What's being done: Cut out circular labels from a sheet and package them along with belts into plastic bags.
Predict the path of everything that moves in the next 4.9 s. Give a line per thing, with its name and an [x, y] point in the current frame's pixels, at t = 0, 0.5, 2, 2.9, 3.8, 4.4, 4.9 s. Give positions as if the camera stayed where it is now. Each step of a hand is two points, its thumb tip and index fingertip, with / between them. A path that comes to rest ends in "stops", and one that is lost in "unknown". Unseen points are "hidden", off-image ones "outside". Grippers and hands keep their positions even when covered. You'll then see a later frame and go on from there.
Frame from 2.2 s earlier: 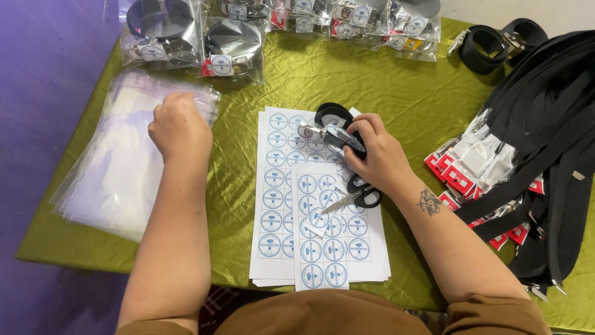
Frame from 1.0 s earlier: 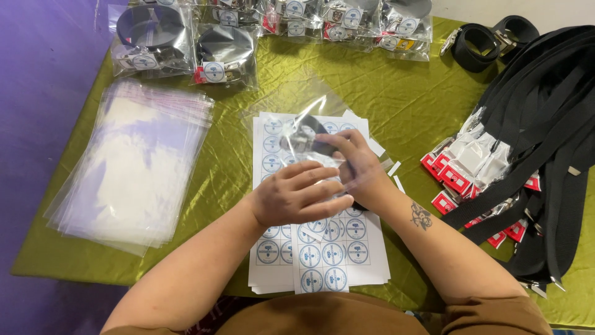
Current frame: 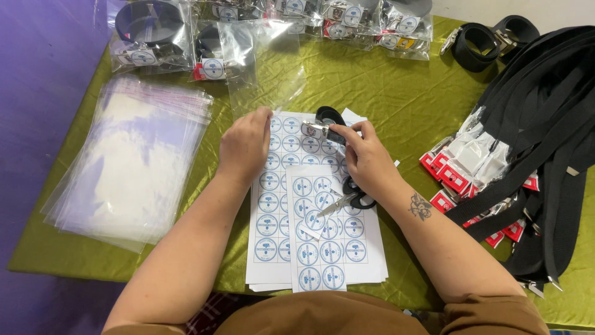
coiled black belt with silver buckle: [328, 127] [326, 125] [323, 145] [313, 135] [301, 130] [296, 129] [306, 120]
clear plastic bag: [265, 70] [263, 77] [278, 89] [275, 114] [275, 114] [272, 112] [297, 127]
left hand: [266, 121]/[270, 119] [255, 122]/[261, 112] [304, 143]/[321, 123] [272, 126]/[289, 110] [292, 133]/[297, 129] [235, 115]/[272, 103] [322, 152]/[312, 129]
right hand: [350, 148]/[331, 126] [349, 148]/[329, 128] [335, 154]/[330, 130] [340, 157]/[339, 127] [320, 160]/[318, 154] [317, 163]/[315, 158] [328, 156]/[317, 150]

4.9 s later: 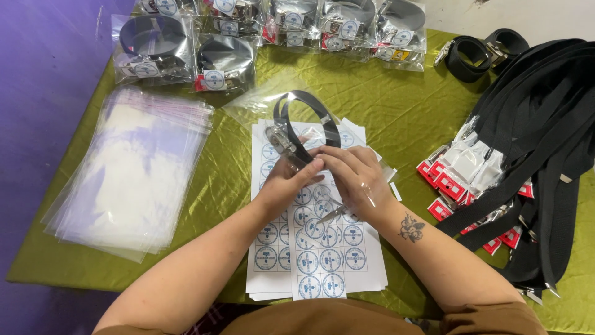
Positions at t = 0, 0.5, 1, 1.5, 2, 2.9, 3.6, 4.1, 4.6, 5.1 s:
coiled black belt with silver buckle: [306, 128] [302, 136] [302, 139] [307, 142] [311, 137] [305, 142] [310, 142] [305, 136] [298, 120] [286, 105]
clear plastic bag: [297, 135] [308, 148] [322, 158] [326, 160] [330, 161] [327, 160] [332, 165] [337, 142] [323, 127] [315, 110]
left hand: [322, 159]/[312, 137] [245, 137]/[294, 124] [239, 132]/[287, 121] [255, 132]/[296, 126] [260, 135]/[295, 120] [257, 131]/[291, 121] [280, 135]/[310, 136] [289, 144]/[292, 125] [280, 149]/[283, 125] [328, 223]/[324, 184]
right hand: [328, 164]/[317, 158] [315, 175]/[310, 157] [318, 175]/[310, 164] [312, 181]/[313, 171] [321, 171]/[313, 167] [314, 178]/[313, 173] [317, 180]/[320, 176] [331, 156]/[336, 147] [357, 138]/[348, 130] [361, 172]/[355, 166]

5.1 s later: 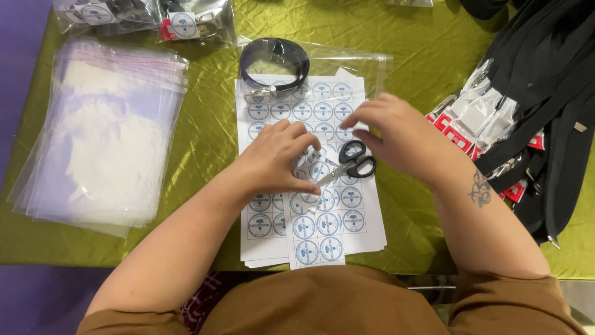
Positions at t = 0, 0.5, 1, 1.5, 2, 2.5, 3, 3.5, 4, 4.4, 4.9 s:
black-handled scissors: [347, 166] [361, 127] [375, 128] [384, 106] [351, 163] [348, 174] [346, 174] [346, 173] [344, 171] stops
paper label with round blue logo: [321, 172] [317, 155] [314, 138] [350, 126] [322, 90] [345, 125] [349, 134] [348, 134] [349, 133] [347, 132] [343, 129]
paper label with round blue logo: [310, 195] [314, 177] [318, 157] [323, 136] [296, 108] [315, 136] [320, 144] [319, 144] [319, 143] [317, 143] [313, 140]
left hand: [321, 194]/[315, 151] [303, 162]/[291, 119] [303, 153]/[312, 123] [330, 140]/[331, 132] [302, 113]/[299, 116] [322, 144]/[317, 145] [327, 150]/[323, 151] [326, 149]/[324, 149] [325, 149]/[320, 150] [323, 148]/[317, 151] [321, 141]/[318, 139]
right hand: [356, 137]/[349, 130] [377, 142]/[375, 125] [355, 148]/[362, 131] [354, 120]/[369, 108] [338, 186]/[346, 184] [352, 203]/[331, 189] [345, 196]/[329, 183] [343, 196]/[330, 182] [340, 192]/[331, 186] [332, 189]/[335, 189] [328, 187]/[337, 189]

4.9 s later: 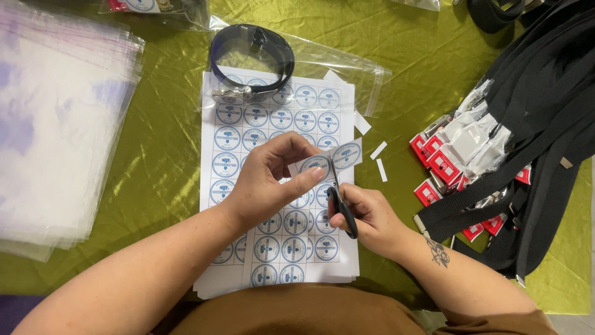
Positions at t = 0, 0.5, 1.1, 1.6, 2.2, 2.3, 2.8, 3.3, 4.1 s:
coiled black belt with silver buckle: [252, 61] [252, 61] [252, 61] [252, 61] [252, 61] [252, 61] [252, 61] [252, 61] [277, 85]
clear plastic bag: [295, 73] [295, 73] [295, 73] [295, 73] [295, 73] [295, 73] [295, 73] [295, 73] [323, 99]
paper label with round blue logo: [347, 154] [344, 156] [347, 165] [336, 164] [325, 150] [316, 137] [347, 183] [422, 97] [308, 110]
paper label with round blue logo: [313, 167] [311, 172] [314, 178] [305, 180] hidden hidden hidden hidden hidden
left hand: [322, 170]/[318, 164] [315, 164]/[312, 166] [320, 171]/[316, 171] [314, 178]/[336, 165] [308, 165]/[329, 131] [301, 150]/[315, 121] [339, 188]/[357, 154] [270, 117]/[256, 35] [271, 134]/[273, 64]
right hand: [323, 217]/[331, 215] [323, 217]/[331, 216] [324, 217]/[331, 216] [320, 217]/[328, 217] [330, 213]/[344, 210] [341, 206]/[349, 189] [354, 196]/[362, 165] [425, 103]/[423, 99] [320, 121]/[317, 106]

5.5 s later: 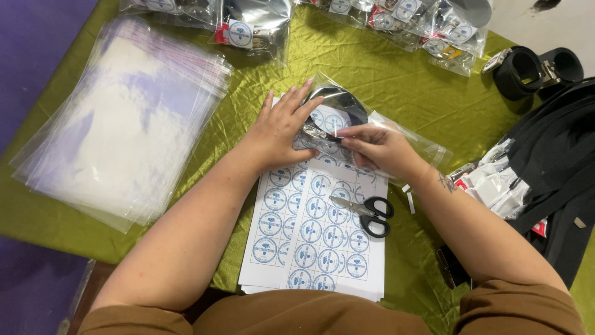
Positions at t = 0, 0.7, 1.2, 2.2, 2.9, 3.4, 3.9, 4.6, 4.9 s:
coiled black belt with silver buckle: [333, 114] [324, 110] [347, 106] [325, 130] [324, 130] [323, 129] [315, 141] [330, 108] [326, 118]
clear plastic bag: [363, 132] [361, 106] [377, 79] [358, 85] [354, 85] [340, 123] [324, 139] [327, 111] [326, 120]
left hand: [318, 155]/[324, 98] [344, 141]/[316, 99] [305, 92]/[299, 53] [297, 86]/[291, 85] [296, 83]/[299, 77] [294, 83]/[298, 80] [283, 73]/[294, 81] [298, 87]/[316, 92] [291, 86]/[312, 94]
right hand: [346, 144]/[337, 136] [373, 113]/[367, 116] [421, 91]/[413, 97] [394, 108]/[396, 95] [395, 109]/[399, 100] [396, 112]/[395, 106] [388, 113]/[385, 116] [374, 112]/[375, 107] [357, 123]/[357, 114]

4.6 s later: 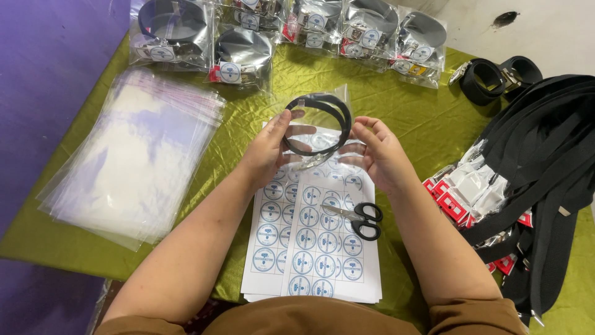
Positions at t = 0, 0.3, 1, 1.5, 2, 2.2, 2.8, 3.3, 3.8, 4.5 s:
coiled black belt with silver buckle: [316, 126] [313, 135] [303, 76] [248, 40] stops
clear plastic bag: [313, 128] [313, 137] [303, 80] [248, 46] stops
left hand: [286, 110]/[303, 114] [280, 110]/[301, 116] [230, 110]/[257, 104] [216, 107]/[240, 98] [225, 105]/[249, 98] [286, 105]/[283, 91] [360, 202]/[352, 195] [369, 203]/[361, 185] [368, 205]/[362, 199] [368, 207]/[363, 198]
right hand: [356, 126]/[357, 122] [342, 136]/[342, 129] [329, 81]/[329, 76] [270, 36]/[283, 37] [288, 42]/[293, 42] [319, 70]/[316, 63] [420, 190]/[347, 148] [420, 193]/[338, 152] [423, 193]/[339, 154] [416, 198]/[337, 158]

